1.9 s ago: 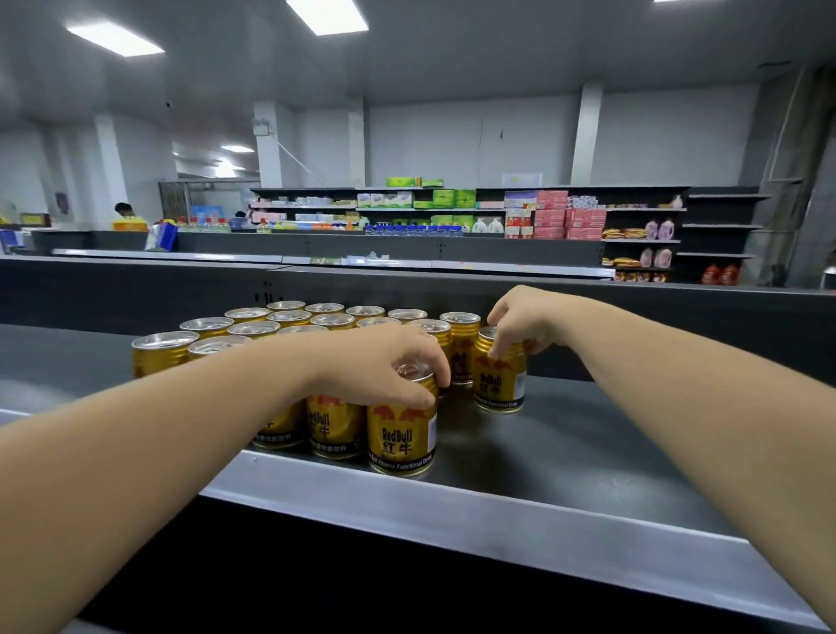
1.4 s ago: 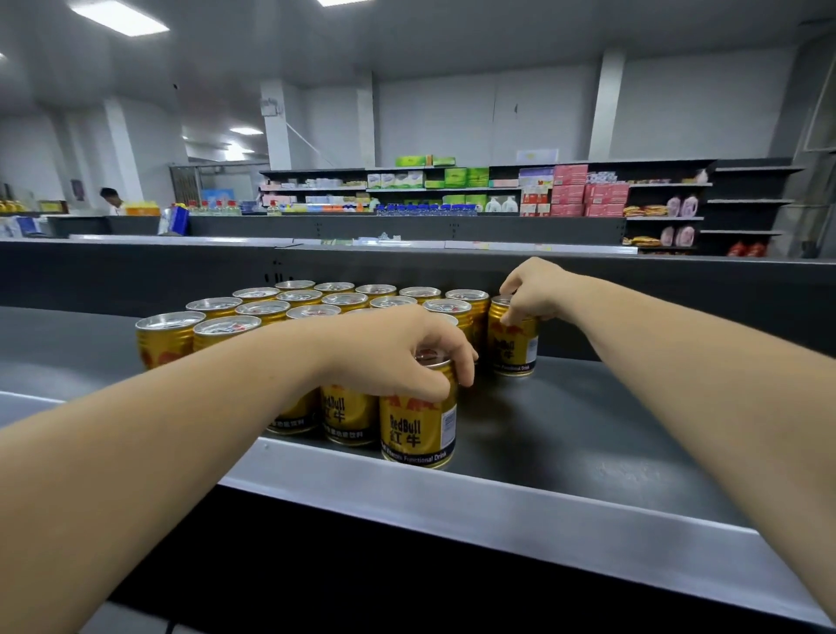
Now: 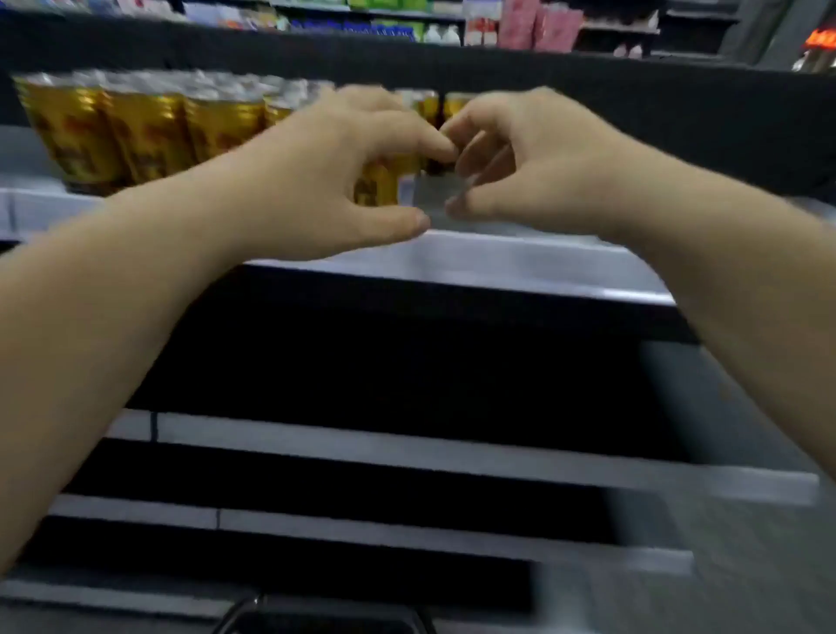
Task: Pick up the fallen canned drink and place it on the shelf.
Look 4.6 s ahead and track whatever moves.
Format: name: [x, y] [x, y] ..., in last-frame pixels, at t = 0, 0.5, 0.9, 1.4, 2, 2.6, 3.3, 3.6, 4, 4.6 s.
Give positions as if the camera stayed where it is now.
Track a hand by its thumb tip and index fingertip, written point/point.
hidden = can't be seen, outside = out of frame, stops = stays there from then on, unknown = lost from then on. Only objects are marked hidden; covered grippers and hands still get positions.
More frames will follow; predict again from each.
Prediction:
gold Red Bull can: hidden outside outside outside outside [584, 619] [484, 142] [438, 165] [423, 178] [425, 166]
gold Red Bull can: hidden outside outside outside outside [727, 594] [573, 128] [488, 133] [454, 148] [453, 151]
left hand: [437, 213]/[458, 142] outside outside outside outside outside/[688, 611] [610, 97]/[604, 37] [507, 130]/[492, 82] [498, 119]/[444, 78] [436, 109]/[489, 117]
right hand: [431, 208]/[429, 160] outside outside outside outside outside/[718, 577] [622, 111]/[560, 55] [521, 112]/[474, 72] [485, 120]/[430, 90] [464, 117]/[422, 84]

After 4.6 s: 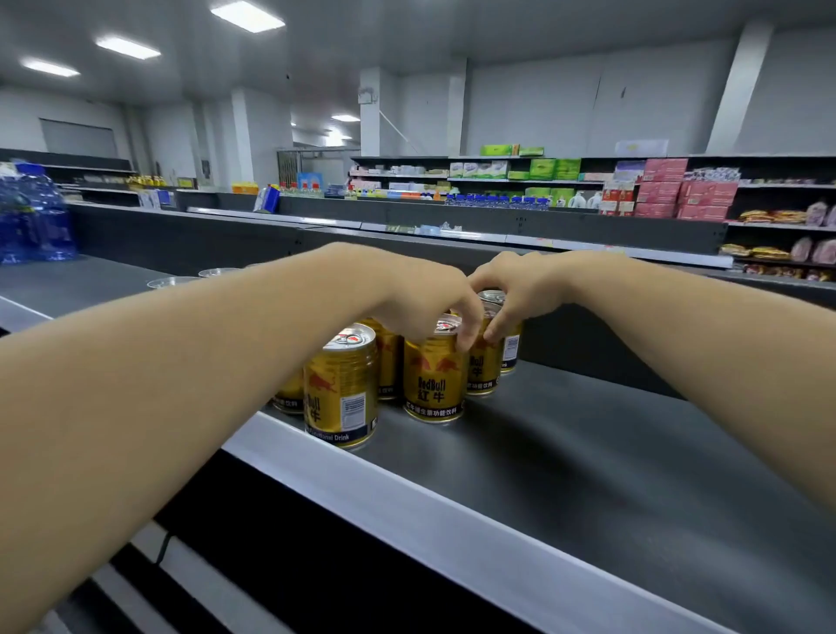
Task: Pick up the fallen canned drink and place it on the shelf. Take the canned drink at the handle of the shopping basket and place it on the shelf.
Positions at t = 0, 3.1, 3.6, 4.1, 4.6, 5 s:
gold Red Bull can: [435, 370] hidden hidden [430, 330] stops
gold Red Bull can: [482, 353] hidden hidden [494, 317] stops
gold Red Bull can: hidden outside outside outside [395, 394] [366, 407]
left hand: [423, 334]/[470, 350] outside outside outside [285, 480]/[319, 421] [296, 407]/[331, 360]
right hand: [473, 333]/[442, 299] outside outside outside/[303, 551] [372, 374]/[415, 323] [370, 383]/[418, 329]

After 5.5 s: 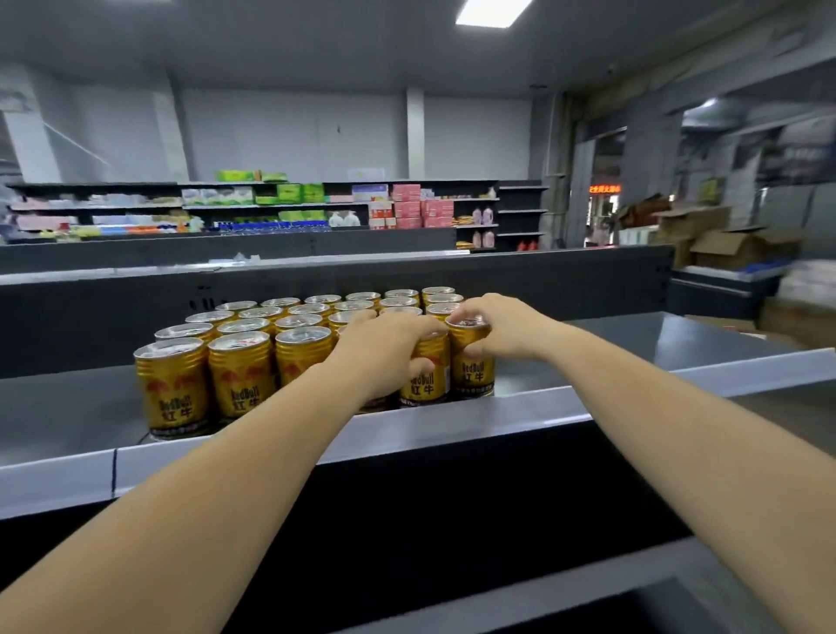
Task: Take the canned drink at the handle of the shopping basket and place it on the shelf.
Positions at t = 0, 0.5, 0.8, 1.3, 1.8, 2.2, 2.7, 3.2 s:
gold Red Bull can: [472, 357] [470, 356] [453, 342] stops
left hand: [440, 357]/[448, 318] [448, 339]/[435, 294] [234, 292]/[225, 287] [126, 308]/[183, 341] [116, 291]/[184, 341] [135, 296]/[196, 346] unknown
right hand: [458, 351]/[445, 319] [458, 350]/[442, 313] [359, 351]/[349, 295] [275, 378]/[264, 324] [275, 374]/[268, 317] [279, 374]/[274, 319] unknown

